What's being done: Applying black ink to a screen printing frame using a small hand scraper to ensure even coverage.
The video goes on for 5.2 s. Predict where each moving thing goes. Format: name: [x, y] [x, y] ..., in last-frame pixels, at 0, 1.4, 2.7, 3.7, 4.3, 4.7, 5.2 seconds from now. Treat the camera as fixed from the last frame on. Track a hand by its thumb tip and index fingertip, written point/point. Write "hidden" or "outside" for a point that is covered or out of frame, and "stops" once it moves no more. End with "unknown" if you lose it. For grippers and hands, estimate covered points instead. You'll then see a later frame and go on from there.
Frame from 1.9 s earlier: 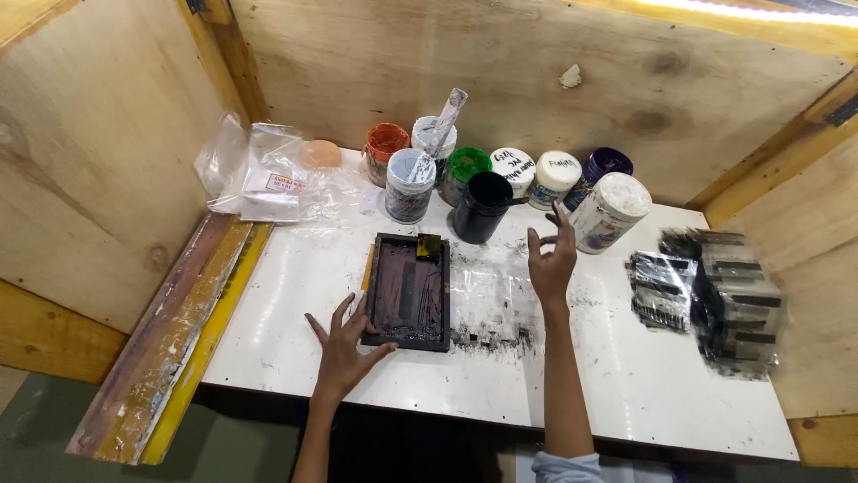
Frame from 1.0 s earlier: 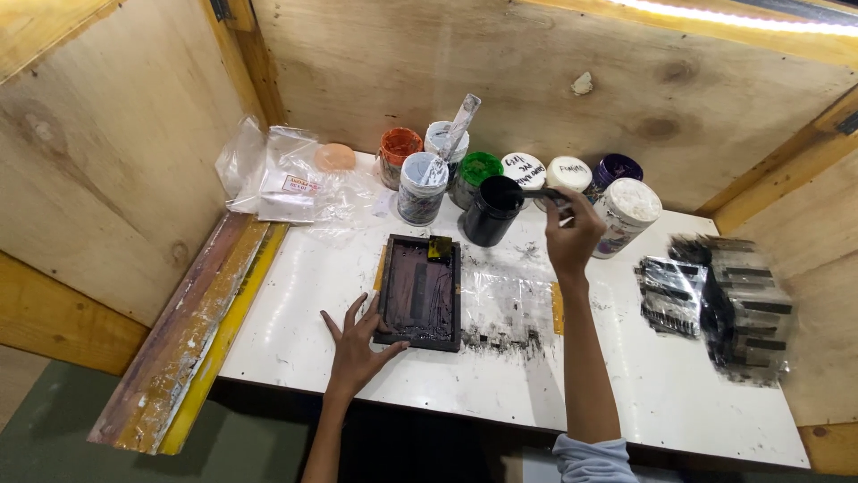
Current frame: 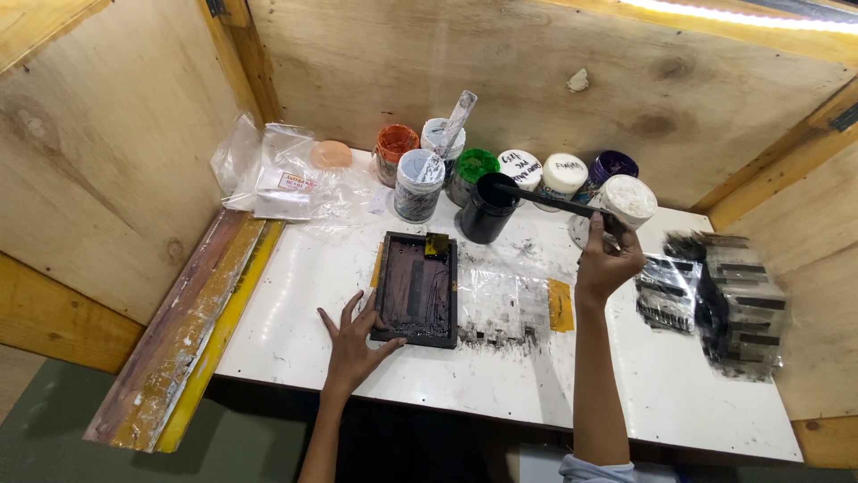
long black ink stick: [552, 203] [546, 218] [483, 267] [528, 225] [524, 193] stops
right hand: [600, 217]/[607, 215] [597, 249]/[597, 254] [520, 269]/[526, 270] [584, 244]/[583, 246] [532, 188]/[539, 182] [457, 235]/[449, 220] [440, 251]/[439, 235]

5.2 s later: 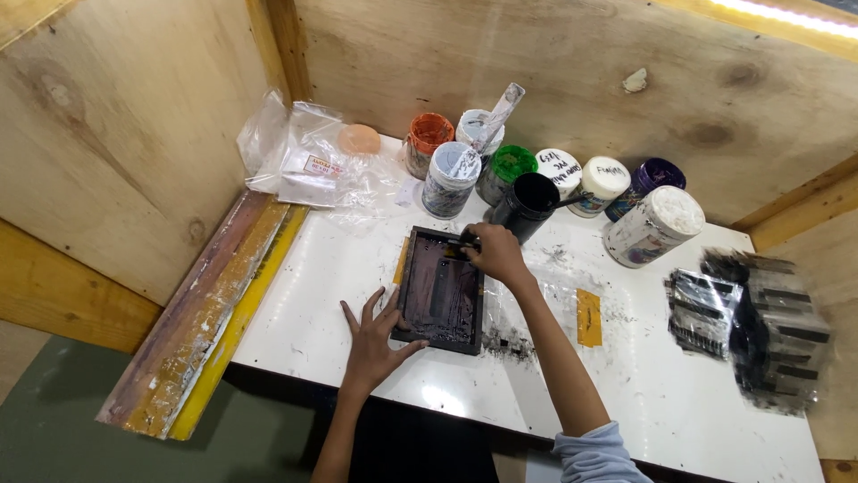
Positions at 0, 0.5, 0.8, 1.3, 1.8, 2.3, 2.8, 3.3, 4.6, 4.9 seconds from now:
small yellow ink-stained scraper: [466, 243] [446, 255] [446, 251] [447, 253] [444, 255] [439, 262] [435, 292] [431, 310] [450, 247] [453, 243]
right hand: [466, 252]/[466, 234] [452, 254]/[451, 240] [452, 252]/[449, 240] [455, 258]/[451, 251] [454, 263]/[444, 257] [449, 277]/[441, 266] [447, 308]/[437, 296] [446, 327]/[435, 314] [461, 245]/[458, 239] [457, 244]/[454, 238]

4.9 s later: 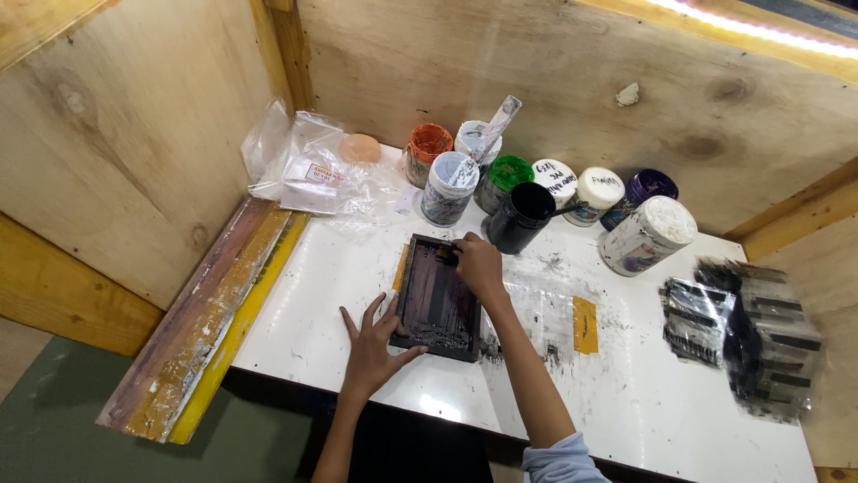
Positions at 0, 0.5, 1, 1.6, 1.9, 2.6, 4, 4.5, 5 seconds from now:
black screen printing frame: [438, 298] [439, 297] [438, 296] [438, 296] [437, 299] [426, 295] [480, 302] stops
small yellow ink-stained scraper: [453, 250] [447, 260] [437, 280] [428, 322] [452, 310] [535, 285] [559, 286] [489, 266] [479, 271]
left hand: [426, 346]/[405, 341] [426, 347]/[405, 342] [425, 346]/[404, 342] [423, 347]/[403, 342] [425, 351]/[403, 344] [409, 351]/[388, 341] [460, 352]/[445, 342] stops
right hand: [457, 251]/[454, 246] [454, 265]/[448, 259] [451, 298]/[440, 285] [445, 342]/[431, 323] [465, 321]/[461, 312] [540, 293]/[543, 283] [561, 298]/[562, 289] [499, 269]/[498, 262] [492, 282]/[485, 274]

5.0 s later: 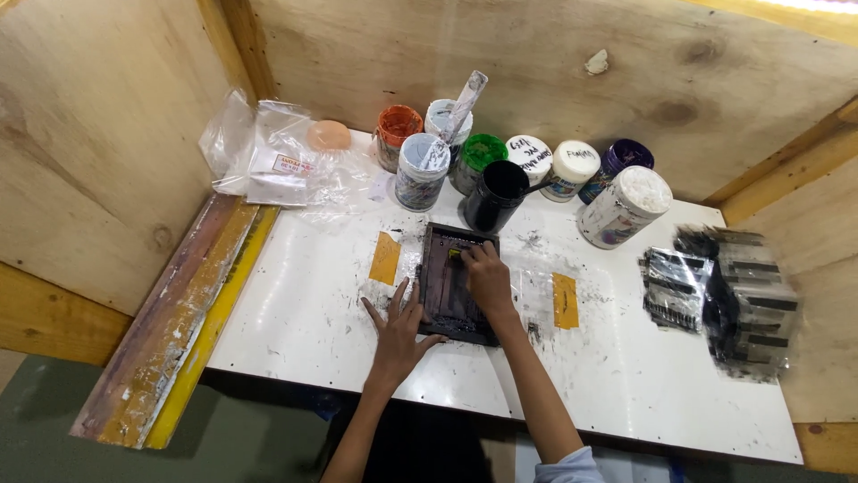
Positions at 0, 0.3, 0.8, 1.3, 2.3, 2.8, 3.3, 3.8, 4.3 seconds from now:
black screen printing frame: [460, 284] [459, 283] [459, 283] [459, 285] [459, 282] [457, 286] [398, 280] [444, 288] [501, 289]
small yellow ink-stained scraper: [457, 254] [453, 275] [450, 309] [462, 264] [449, 307] [529, 260] [527, 261] [571, 262] [602, 269]
left hand: [443, 334]/[426, 323] [442, 334]/[425, 323] [440, 335]/[423, 324] [440, 336]/[424, 324] [441, 335]/[425, 320] [441, 336]/[424, 326] [385, 348]/[351, 297] [429, 354]/[413, 334] [486, 340]/[469, 331]
right hand: [470, 263]/[463, 256] [471, 286]/[459, 277] [469, 322]/[455, 311] [473, 269]/[470, 264] [471, 320]/[456, 306] [533, 270]/[534, 265] [531, 272]/[533, 263] [567, 277]/[572, 264] [607, 299]/[605, 278]

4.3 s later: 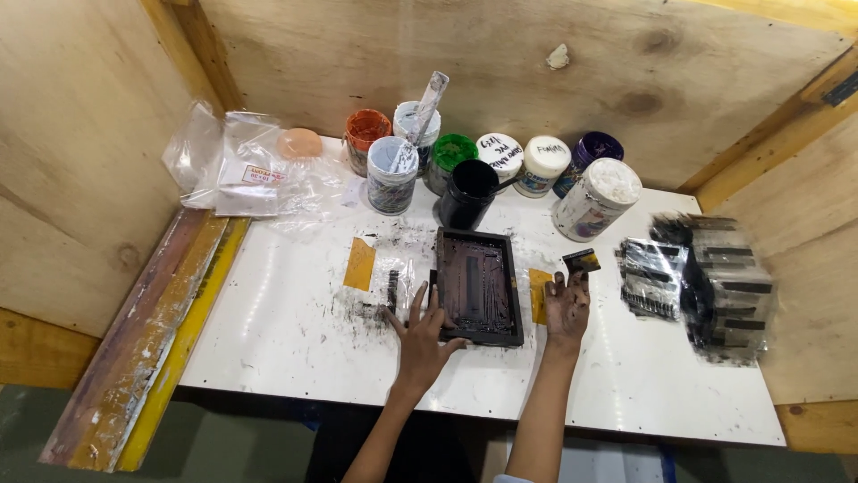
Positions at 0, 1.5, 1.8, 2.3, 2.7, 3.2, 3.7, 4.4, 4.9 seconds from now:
small yellow ink-stained scraper: [581, 262] [473, 269] [473, 292] [472, 314] [481, 259] [473, 274] [472, 307] [550, 261] [550, 264]
left hand: [467, 340]/[449, 331] [471, 339]/[455, 330] [470, 339]/[454, 329] [471, 340]/[454, 330] [472, 341]/[455, 331] [475, 339]/[455, 329] [472, 339]/[454, 323] [470, 339]/[454, 331] [451, 349]/[416, 295]
right hand: [588, 291]/[584, 270] [490, 277]/[480, 272] [493, 300]/[479, 295] [495, 325]/[480, 313] [491, 264]/[489, 259] [489, 280]/[479, 277] [493, 318]/[478, 308] [556, 279]/[555, 263] [554, 278]/[547, 266]

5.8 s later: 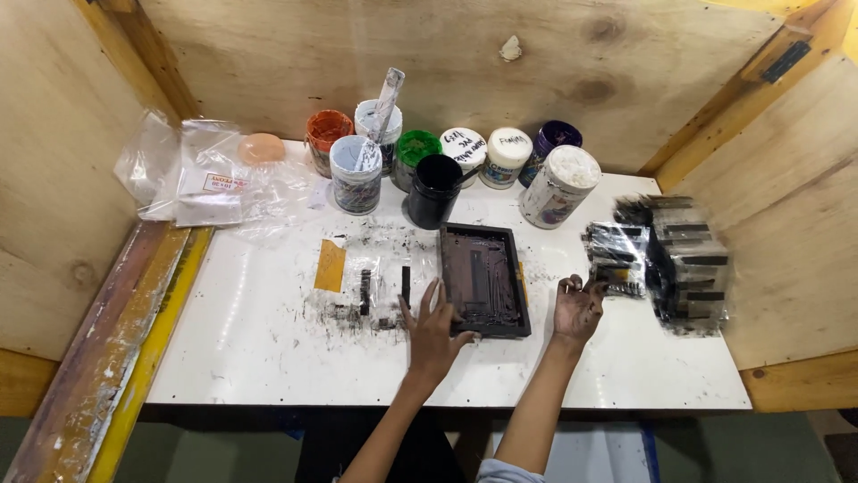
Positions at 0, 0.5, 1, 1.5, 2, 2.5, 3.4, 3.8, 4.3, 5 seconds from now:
small yellow ink-stained scraper: [610, 274] [593, 263] [591, 264] [536, 253] [489, 253] [484, 264] [485, 310] [493, 259] [483, 237] [482, 278]
right hand: [596, 287]/[601, 277] [594, 281]/[591, 274] [593, 281]/[590, 273] [536, 262]/[538, 258] [502, 253]/[496, 247] [502, 268]/[491, 265] [509, 317]/[493, 311] [506, 264]/[499, 262] [487, 240]/[482, 238] [502, 281]/[490, 277]

